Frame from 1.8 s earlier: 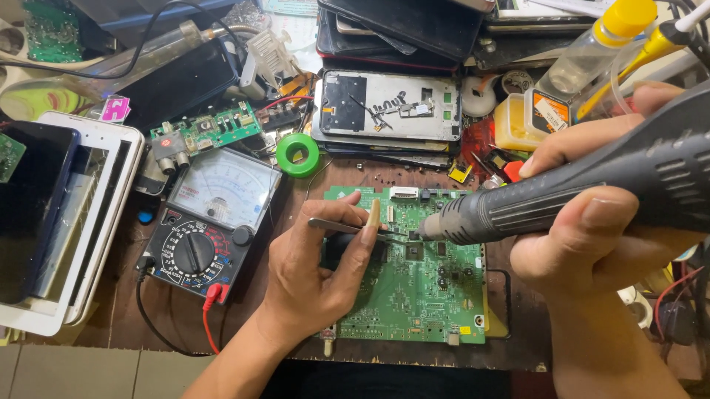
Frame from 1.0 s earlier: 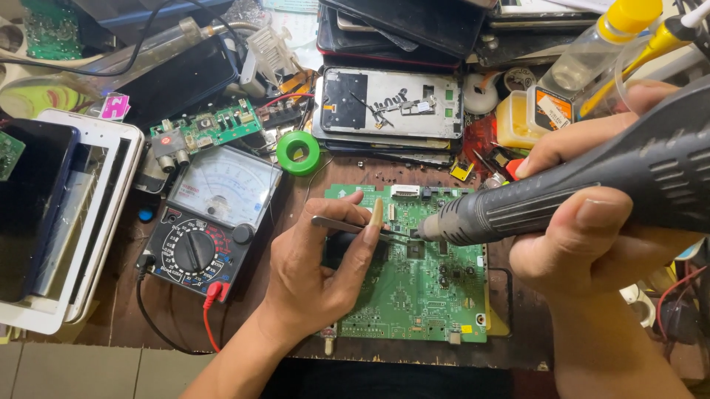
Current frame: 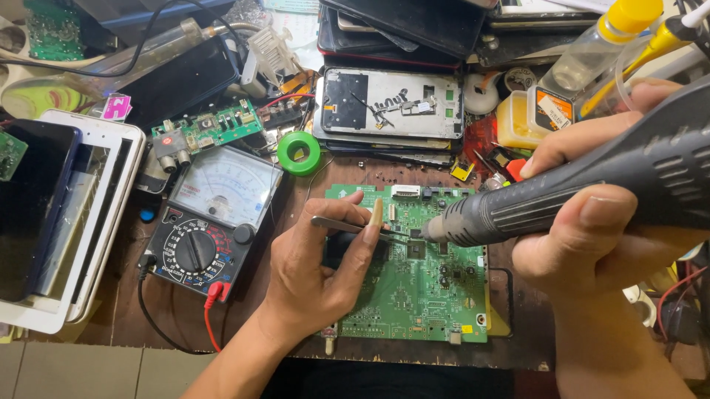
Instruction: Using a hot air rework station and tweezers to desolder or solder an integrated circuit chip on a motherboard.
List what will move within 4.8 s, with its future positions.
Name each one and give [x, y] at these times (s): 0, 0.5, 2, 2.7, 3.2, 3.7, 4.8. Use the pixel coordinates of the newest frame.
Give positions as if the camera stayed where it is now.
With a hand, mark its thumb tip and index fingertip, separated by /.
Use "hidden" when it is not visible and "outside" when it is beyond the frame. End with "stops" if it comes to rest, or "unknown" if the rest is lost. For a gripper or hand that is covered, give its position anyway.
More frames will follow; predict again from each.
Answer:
right hand: [602, 184]/[550, 197] [594, 182]/[555, 188] [592, 182]/[539, 195] [604, 183]/[600, 173] [584, 183]/[594, 154] [606, 188]/[619, 151] [613, 181]/[561, 197]

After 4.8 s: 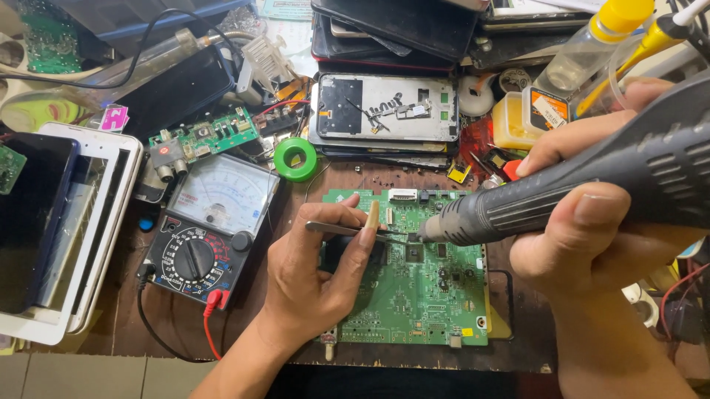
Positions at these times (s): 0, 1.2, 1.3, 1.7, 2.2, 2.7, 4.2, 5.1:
metal tweezers: [354, 232] [354, 232] [354, 232] [354, 232] [354, 231] [354, 231] [354, 231] [336, 226]
left hand: [367, 232]/[356, 220] [368, 231]/[357, 219] [367, 231]/[356, 219] [367, 231]/[356, 219] [368, 231]/[357, 219] [368, 232]/[357, 218] [368, 231]/[357, 219] [338, 224]/[328, 215]
right hand: [602, 183]/[554, 198] [596, 184]/[548, 192] [595, 185]/[548, 194] [597, 184]/[545, 203] [596, 184]/[547, 198] [597, 180]/[543, 197] [599, 184]/[542, 197] [607, 179]/[586, 181]

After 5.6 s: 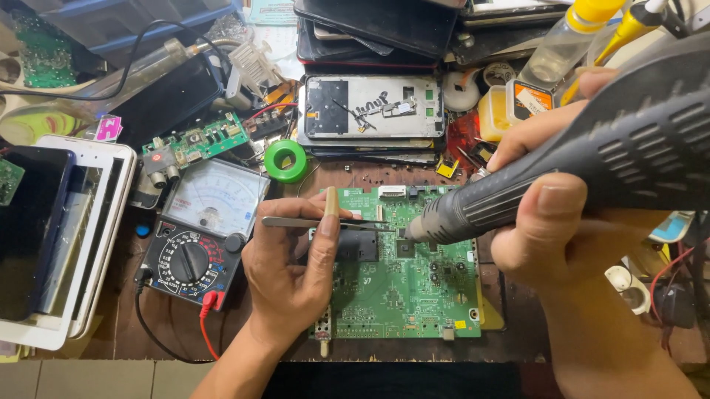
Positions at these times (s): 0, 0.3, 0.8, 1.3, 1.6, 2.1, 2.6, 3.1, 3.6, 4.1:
black hot air gun: [568, 163] [574, 164] [571, 168] [550, 171] [542, 171] [545, 176] [542, 180] stops
metal tweezers: [325, 223] [331, 224] [339, 229] [339, 230] [337, 231] [332, 220] [336, 228] [345, 232] stops
left hand: [327, 218]/[319, 209] [332, 222]/[324, 211] [344, 223]/[332, 216] [346, 227]/[337, 218] [346, 225]/[340, 217] [338, 217]/[324, 210] [343, 222]/[332, 215] [352, 231]/[343, 220] stops
right hand: [536, 173]/[515, 195] [545, 173]/[525, 187] [576, 168]/[541, 198] [575, 176]/[550, 204] [579, 172]/[536, 197] [577, 175]/[544, 208] [577, 177]/[559, 211] [580, 174]/[558, 199] [578, 180]/[543, 213] [570, 178]/[517, 190]

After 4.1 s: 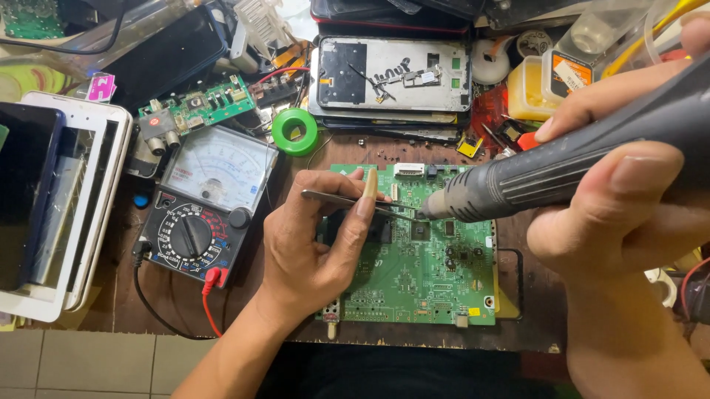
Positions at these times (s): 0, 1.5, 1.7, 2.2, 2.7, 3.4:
black hot air gun: [586, 153] [605, 146] [607, 143] [598, 139] [591, 144] [589, 147]
right hand: [631, 146]/[552, 163] [627, 139]/[556, 163] [641, 134]/[581, 177] [632, 131]/[568, 163] [628, 141]/[585, 176] [632, 138]/[561, 172]

